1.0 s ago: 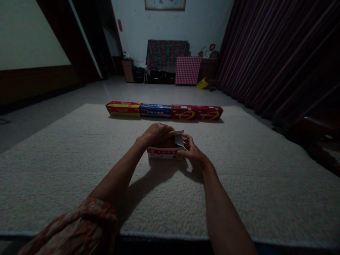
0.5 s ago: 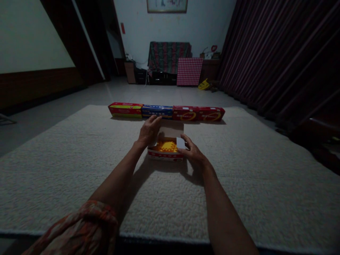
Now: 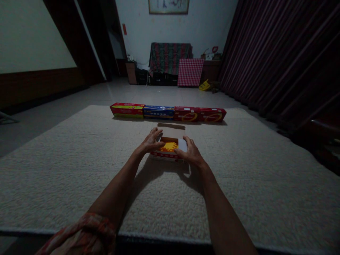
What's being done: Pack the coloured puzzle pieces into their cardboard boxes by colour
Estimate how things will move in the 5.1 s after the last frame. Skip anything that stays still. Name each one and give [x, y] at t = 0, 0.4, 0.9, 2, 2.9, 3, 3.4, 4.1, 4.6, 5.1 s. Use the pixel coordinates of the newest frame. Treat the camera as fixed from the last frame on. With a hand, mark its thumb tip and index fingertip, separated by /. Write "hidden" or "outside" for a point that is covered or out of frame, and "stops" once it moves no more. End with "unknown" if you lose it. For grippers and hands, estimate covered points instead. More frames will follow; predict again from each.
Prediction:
white and red cardboard box: [168, 152] [168, 151] [168, 151] [168, 151] [167, 151] [167, 152] [168, 148] [165, 136] stops
bunch of yellow puzzle pieces: [169, 147] [169, 147] [169, 147] [169, 147] [169, 147] [169, 147] [167, 145] [164, 136] [163, 138] [162, 140]
left hand: [164, 144]/[163, 131] [154, 137]/[159, 131] [149, 140]/[155, 128] [152, 140]/[156, 141] [153, 138]/[156, 134] [153, 137]/[157, 133] [151, 137]/[157, 132] [150, 133]/[154, 124] [147, 135]/[153, 126] [147, 139]/[152, 130]
right hand: [175, 150]/[181, 135] [183, 145]/[182, 136] [190, 145]/[187, 133] [186, 144]/[181, 142] [184, 145]/[182, 138] [182, 145]/[181, 138] [184, 143]/[180, 135] [179, 138]/[178, 126] [180, 136]/[178, 128] [179, 140]/[178, 132]

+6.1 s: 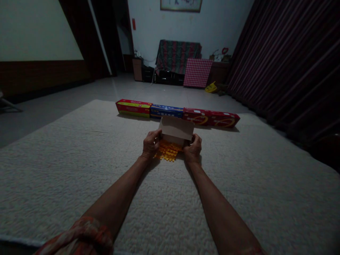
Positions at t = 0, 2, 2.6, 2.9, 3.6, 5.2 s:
white and red cardboard box: [175, 137] [203, 150] [217, 174] [217, 175] [216, 176] [216, 170]
bunch of yellow puzzle pieces: [168, 151] [170, 161] stops
left hand: [157, 139]/[162, 130] [183, 140]/[187, 133] [192, 158]/[195, 150] [186, 155]/[190, 150] [199, 158]/[199, 146] [197, 153]/[198, 148]
right hand: [187, 141]/[190, 135] [217, 147]/[218, 146] [239, 165]/[235, 169] [246, 165]/[243, 162] [237, 173]/[237, 160] [238, 168]/[234, 155]

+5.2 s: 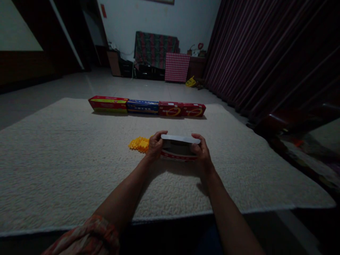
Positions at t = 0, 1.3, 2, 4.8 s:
white and red cardboard box: [180, 149] [177, 148] [176, 149] [239, 134]
right hand: [192, 144]/[193, 135] [187, 150]/[188, 146] [184, 154]/[180, 145] [212, 126]/[213, 118]

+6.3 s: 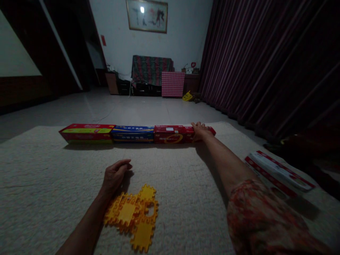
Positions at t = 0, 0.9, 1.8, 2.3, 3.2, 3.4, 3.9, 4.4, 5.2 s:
dark red cardboard box with gold swirl: [203, 134] [196, 191] [190, 211] [190, 211] [192, 212] [193, 216] [195, 221] [193, 220] [197, 225]
left hand: [129, 165]/[130, 161] [150, 178]/[156, 173] [171, 193]/[171, 178] [170, 200]/[174, 171] [172, 196]/[174, 176] [173, 189]/[173, 172] [175, 184]/[169, 162] [173, 184]/[175, 173] [162, 185]/[171, 168]
right hand: [194, 141]/[191, 126] [182, 191]/[183, 168] [204, 206]/[195, 191] [205, 205]/[194, 193] [219, 209]/[204, 191] [219, 205]/[206, 189] [221, 187]/[218, 175] [213, 191]/[215, 187] [236, 219]/[221, 192]

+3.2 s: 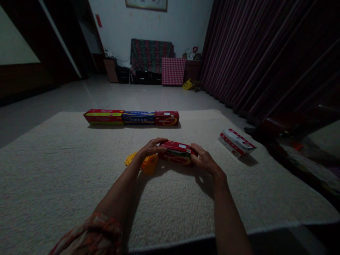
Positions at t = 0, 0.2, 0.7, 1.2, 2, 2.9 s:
dark red cardboard box with gold swirl: [176, 153] [176, 154] [178, 159] stops
left hand: [167, 149]/[168, 142] [167, 145]/[168, 140] [168, 143]/[165, 134] [167, 145]/[169, 141] [160, 145]/[166, 138] [162, 143]/[167, 142]
right hand: [192, 154]/[185, 147] [192, 153]/[187, 147] [196, 145]/[197, 141] [191, 149]/[194, 149] [201, 159]/[197, 150] [197, 155]/[196, 150]

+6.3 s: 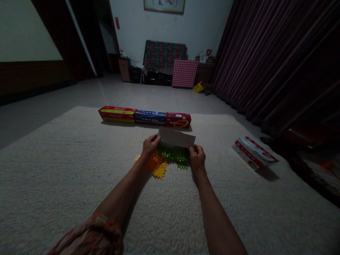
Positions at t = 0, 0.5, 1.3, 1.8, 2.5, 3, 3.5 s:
dark red cardboard box with gold swirl: [175, 145] [178, 138] [212, 163] [215, 167] stops
bunch of green puzzle pieces: [174, 157] [174, 171] stops
left hand: [159, 137]/[160, 135] [161, 129]/[162, 128] [197, 144]/[196, 147] [197, 149]/[197, 146] [200, 154]/[199, 141] [198, 152]/[202, 146] [200, 151]/[201, 146]
right hand: [191, 147]/[192, 146] [195, 138]/[195, 139] [235, 153]/[233, 157] [241, 159]/[240, 158] [238, 166]/[241, 157] [242, 168]/[238, 157] [237, 166]/[235, 162]

